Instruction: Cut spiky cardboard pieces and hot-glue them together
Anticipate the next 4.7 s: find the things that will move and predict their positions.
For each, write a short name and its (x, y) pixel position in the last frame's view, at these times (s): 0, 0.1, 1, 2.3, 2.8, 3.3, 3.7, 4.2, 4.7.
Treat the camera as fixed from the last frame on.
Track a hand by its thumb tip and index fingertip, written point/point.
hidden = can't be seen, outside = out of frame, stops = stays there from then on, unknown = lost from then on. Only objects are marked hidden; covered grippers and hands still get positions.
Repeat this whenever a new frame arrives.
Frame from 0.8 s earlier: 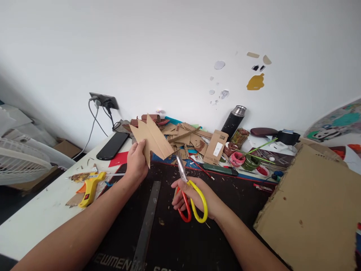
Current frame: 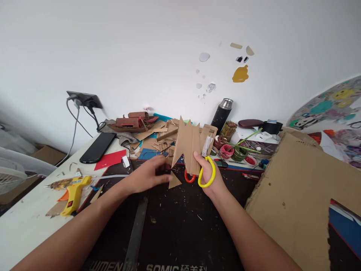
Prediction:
spiky cardboard piece: (190, 145) (191, 144) (174, 153) (150, 137) (156, 142) (158, 143) (159, 144) stops
scissors with red and yellow handles: (202, 167) (203, 166) (194, 169) (174, 187) stops
left hand: (174, 177)/(174, 168) (174, 191)/(178, 175) (161, 149)/(163, 154) (143, 139)/(139, 148) (151, 143)/(146, 152) (153, 145)/(150, 153) stops
right hand: (194, 151)/(191, 151) (195, 150)/(193, 150) (182, 159)/(180, 158) (165, 181)/(161, 191) (165, 178)/(162, 189) (165, 177)/(162, 188) (164, 178)/(163, 189) (161, 184)/(166, 191) (161, 184)/(166, 191)

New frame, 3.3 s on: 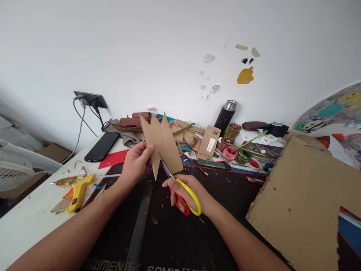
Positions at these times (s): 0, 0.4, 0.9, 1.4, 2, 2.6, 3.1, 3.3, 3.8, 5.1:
spiky cardboard piece: (161, 144) (162, 144) (163, 145) (164, 146) (164, 145) (163, 144) (164, 147) (163, 146) (162, 144) (153, 138)
left hand: (156, 145)/(153, 154) (158, 146)/(154, 154) (158, 146)/(154, 155) (158, 146)/(154, 155) (157, 146)/(153, 155) (158, 146)/(153, 156) (158, 146)/(154, 156) (156, 146)/(153, 156) (155, 145)/(151, 155) (150, 143)/(149, 147)
right hand: (167, 178)/(164, 189) (166, 179)/(165, 190) (163, 185)/(168, 192) (163, 185)/(168, 191) (163, 188)/(168, 192) (163, 188)/(167, 192) (164, 187)/(169, 192) (162, 185)/(168, 191) (163, 192)/(163, 191) (165, 181)/(166, 190)

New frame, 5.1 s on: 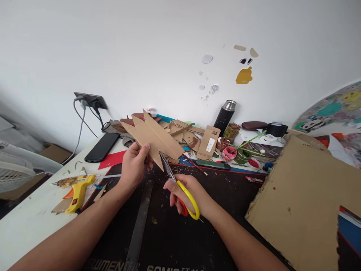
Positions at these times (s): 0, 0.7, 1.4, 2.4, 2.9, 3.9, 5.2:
spiky cardboard piece: (153, 139) (156, 139) (156, 139) (158, 141) (153, 139) (145, 135) (143, 134)
left hand: (150, 143)/(148, 147) (157, 147)/(153, 152) stops
right hand: (164, 181)/(166, 190) (163, 179)/(167, 189) (160, 183)/(168, 189) (160, 188)/(169, 192) (160, 185)/(168, 190) (164, 181)/(167, 186) (162, 180)/(167, 185)

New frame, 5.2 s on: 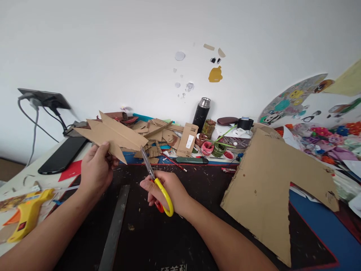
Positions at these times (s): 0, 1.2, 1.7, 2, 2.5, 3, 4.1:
spiky cardboard piece: (113, 135) (102, 132) (103, 133) (106, 134) (115, 135) (126, 142) (137, 146)
scissors with red and yellow handles: (156, 185) (149, 197) (147, 196) (147, 197) (150, 196) (151, 194) (153, 192)
left hand: (113, 143)/(108, 148) (100, 137)/(98, 147) (99, 137)/(97, 148) (101, 138)/(98, 149) (110, 140)/(109, 150) (120, 143)/(119, 153) (132, 150)/(131, 157)
right hand: (135, 183)/(144, 187) (127, 207)/(136, 201) (135, 210)/(134, 201) (135, 211)/(133, 202) (130, 201)/(137, 203) (130, 195)/(140, 200) (134, 187)/(142, 198)

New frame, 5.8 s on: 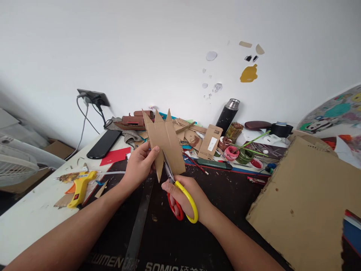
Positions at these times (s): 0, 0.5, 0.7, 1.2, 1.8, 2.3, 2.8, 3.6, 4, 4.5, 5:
spiky cardboard piece: (165, 142) (165, 144) (164, 144) (164, 145) (165, 146) (156, 138) (147, 133) (179, 151) (183, 149) (181, 149) (180, 147)
scissors with red and yellow handles: (177, 188) (176, 189) (175, 189) (175, 189) (174, 187) (173, 187) (181, 182) (195, 172) (195, 173) stops
left hand: (162, 147)/(158, 152) (163, 147)/(158, 153) (163, 147)/(159, 153) (159, 146)/(156, 154) (159, 145)/(157, 151) (151, 142)/(147, 148) (146, 138)/(140, 146) (168, 150)/(167, 161) (173, 156)/(167, 160) (172, 155)/(174, 149) (171, 155)/(172, 149)
right hand: (160, 182)/(166, 192) (158, 184)/(166, 193) (158, 185)/(166, 193) (158, 184)/(166, 193) (159, 184)/(166, 191) (159, 186)/(166, 194) (167, 175)/(171, 180) (183, 160)/(185, 168) (184, 159)/(186, 168) (178, 164)/(183, 172) (182, 162)/(183, 171)

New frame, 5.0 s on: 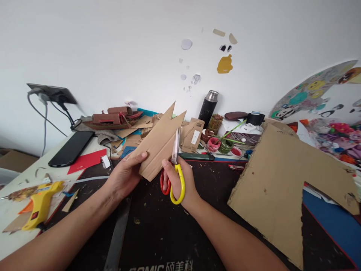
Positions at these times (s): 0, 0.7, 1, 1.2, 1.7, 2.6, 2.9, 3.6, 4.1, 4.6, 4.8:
spiky cardboard piece: (160, 144) (165, 145) (163, 145) (163, 146) (164, 146) (163, 146) (163, 148) (162, 146) (150, 156) (153, 151) (158, 150)
scissors with red and yellow handles: (175, 170) (177, 171) (175, 173) (175, 173) (177, 171) (175, 172) (175, 172) (178, 170) (168, 175) (171, 172) (176, 169)
left hand: (150, 152)/(153, 147) (152, 155)/(154, 147) (152, 155)/(154, 147) (152, 155)/(155, 148) (151, 155)/(154, 149) (151, 156)/(155, 149) (150, 158)/(154, 150) (148, 155)/(149, 150) (131, 144)/(128, 144) (139, 147)/(138, 146) (138, 142)/(144, 145)
right hand: (162, 159)/(165, 168) (164, 159)/(168, 165) (162, 161)/(166, 166) (161, 162)/(165, 166) (163, 160)/(167, 166) (163, 161)/(167, 167) (162, 162)/(165, 168) (165, 157)/(167, 164) (152, 168)/(158, 172) (156, 165)/(161, 169) (162, 160)/(167, 166)

